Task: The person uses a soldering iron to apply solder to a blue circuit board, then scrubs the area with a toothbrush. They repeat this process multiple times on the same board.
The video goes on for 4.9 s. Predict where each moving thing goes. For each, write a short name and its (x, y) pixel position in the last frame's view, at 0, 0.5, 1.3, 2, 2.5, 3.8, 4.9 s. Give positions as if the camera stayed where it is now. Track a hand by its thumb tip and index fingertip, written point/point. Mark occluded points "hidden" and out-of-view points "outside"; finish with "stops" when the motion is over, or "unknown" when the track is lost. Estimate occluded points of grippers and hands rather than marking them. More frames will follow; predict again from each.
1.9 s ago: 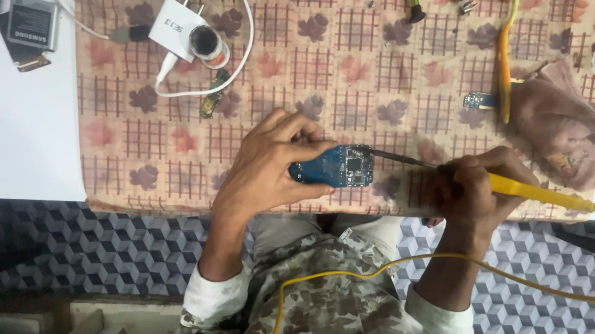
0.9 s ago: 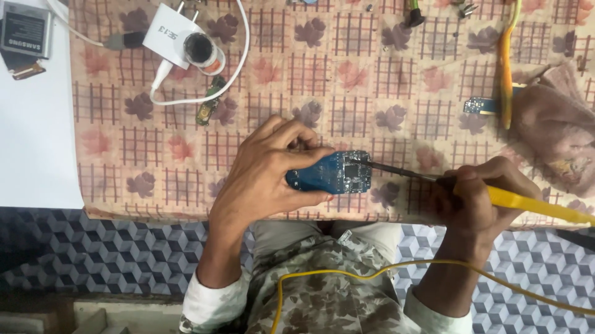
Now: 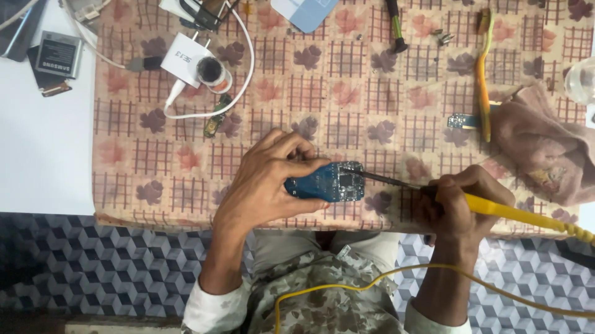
yellow soldering iron: (470, 201) (482, 198) (473, 189) (478, 188) (474, 192) (493, 198) (386, 242)
left hand: (320, 208)/(327, 166) (322, 207)/(330, 167) (324, 207)/(330, 166) (324, 208)/(330, 167) (323, 209)/(330, 168) (325, 212)/(330, 166) (352, 209)/(317, 161)
right hand: (454, 181)/(449, 192) (460, 183)/(452, 190) (454, 172)/(447, 181) (458, 174)/(451, 182) (456, 176)/(450, 187) (485, 180)/(472, 183) (369, 203)/(378, 210)

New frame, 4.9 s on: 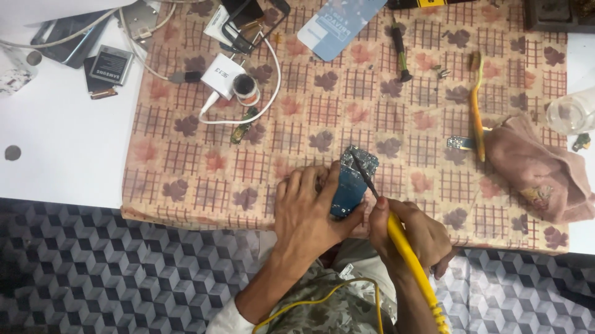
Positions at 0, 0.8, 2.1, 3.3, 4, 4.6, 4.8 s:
blue circuit board with square chip: (351, 182) (351, 178) (354, 172) (356, 179) (353, 174) (345, 174) (343, 173)
yellow soldering iron: (396, 232) (383, 235) (382, 236) (488, 200) (499, 195) (476, 205) (472, 202)
left hand: (364, 207)/(336, 162) (368, 206)/(334, 165) (368, 199)/(338, 155) (358, 201)/(341, 162) (361, 193)/(334, 162) (353, 191)/(325, 157) (349, 191)/(328, 160)
right hand: (381, 198)/(389, 204) (373, 198)/(377, 205) (377, 196)/(380, 203) (465, 177)/(455, 193) (473, 172)/(478, 192) (456, 178)/(452, 187) (453, 180)/(447, 188)

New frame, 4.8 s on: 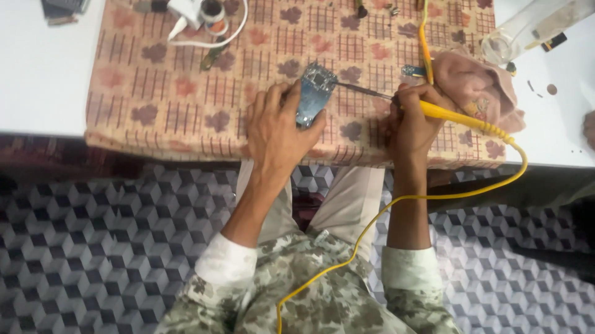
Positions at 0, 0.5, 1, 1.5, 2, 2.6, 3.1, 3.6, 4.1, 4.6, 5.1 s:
blue circuit board with square chip: (314, 95) (316, 92) (319, 98) (326, 86) (330, 80) (324, 87) (319, 84) (318, 82) (316, 82) stops
yellow soldering iron: (425, 108) (436, 104) (440, 122) (445, 129) (456, 134) (448, 139) (448, 137) (443, 128) (441, 128) (435, 133) (428, 124)
left hand: (321, 113)/(300, 82) (322, 111)/(300, 80) (324, 117)/(306, 85) (321, 113)/(308, 78) (320, 106)/(316, 73) (326, 118)/(319, 66) (323, 105)/(313, 60) (321, 104)/(315, 64) (320, 104)/(316, 64) (317, 110)/(314, 63) (319, 106)/(306, 52)
right hand: (408, 91)/(404, 99) (418, 83)/(414, 94) (425, 95)/(425, 107) (436, 108)/(428, 118) (470, 115)/(435, 118) (450, 118)/(438, 127) (452, 117)/(440, 121) (440, 105)/(427, 116) (433, 109)/(423, 120) (434, 108)/(425, 119) (419, 113)/(409, 110)

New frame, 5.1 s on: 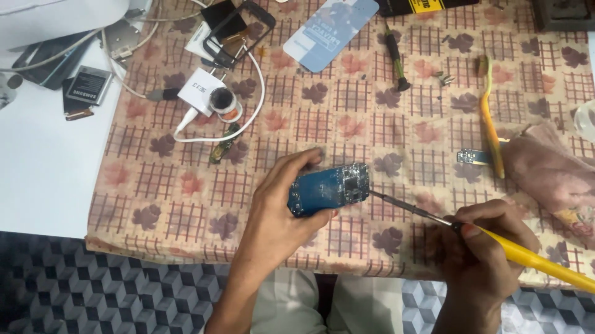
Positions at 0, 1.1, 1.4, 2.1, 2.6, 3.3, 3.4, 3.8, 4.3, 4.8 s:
yellow soldering iron: (493, 241) (457, 255) (458, 255) (416, 164) stops
yellow and orange toothbrush: (486, 114) (486, 114) (486, 114) (475, 103) (488, 136) (382, 248) (372, 244) (365, 247) (360, 246) (355, 233)
left hand: (336, 212)/(319, 149) (334, 208)/(331, 159) (338, 207)/(330, 156) (339, 202)/(325, 155) (336, 200)/(327, 156) (337, 222)/(327, 175) stops
right hand: (478, 231)/(462, 222) (435, 234)/(426, 234) (435, 232)/(430, 229) (484, 119)/(497, 106) (491, 146)/(494, 127) (392, 278)/(378, 240) (381, 279)/(371, 250) (383, 294)/(369, 254) (372, 291)/(362, 249) (369, 275)/(360, 231)

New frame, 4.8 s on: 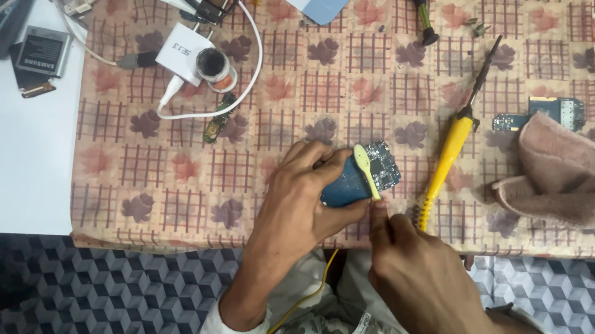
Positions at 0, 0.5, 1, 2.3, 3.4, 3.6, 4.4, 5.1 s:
blue circuit board with square chip: (358, 176) (358, 176) (362, 178) (351, 172) (356, 160) (359, 164) (361, 177) (360, 178)
yellow soldering iron: (458, 135) (458, 135) (458, 135) (524, 203) (555, 193) (563, 200) (546, 227) (533, 224)
yellow and orange toothbrush: (379, 209) (384, 208) (574, 183) (479, 140) stops
left hand: (363, 209)/(347, 154) (364, 209)/(348, 155) (358, 207)/(354, 157) (354, 201)/(352, 141) (365, 186)/(357, 124) (368, 188)/(358, 127) (362, 205)/(363, 144) (363, 203)/(364, 147)
right hand: (395, 253)/(385, 205) (400, 238)/(385, 209) (540, 162)/(535, 157) (512, 199)/(526, 184) (556, 191)/(522, 182) (554, 181)/(522, 179) (549, 211)/(521, 208) (512, 202)/(520, 212)

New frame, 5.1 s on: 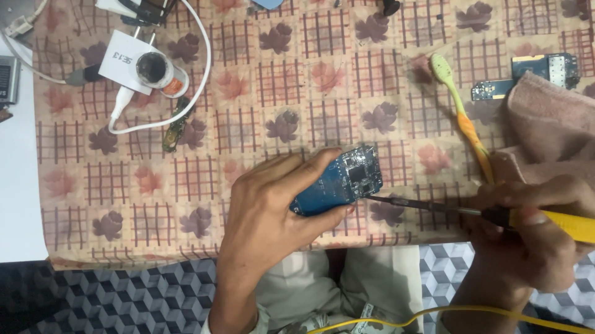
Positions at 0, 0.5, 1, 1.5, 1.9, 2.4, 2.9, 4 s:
yellow soldering iron: (537, 222) (519, 221) (521, 222) (518, 225) (513, 220) (527, 216) (534, 218) (530, 211)
right hand: (513, 196)/(521, 208) (511, 204)/(490, 206) (510, 198)/(496, 201) (512, 201)/(500, 204) (504, 201)/(492, 201) (514, 189)/(500, 193) (518, 194)/(500, 197) (516, 188)/(502, 207)

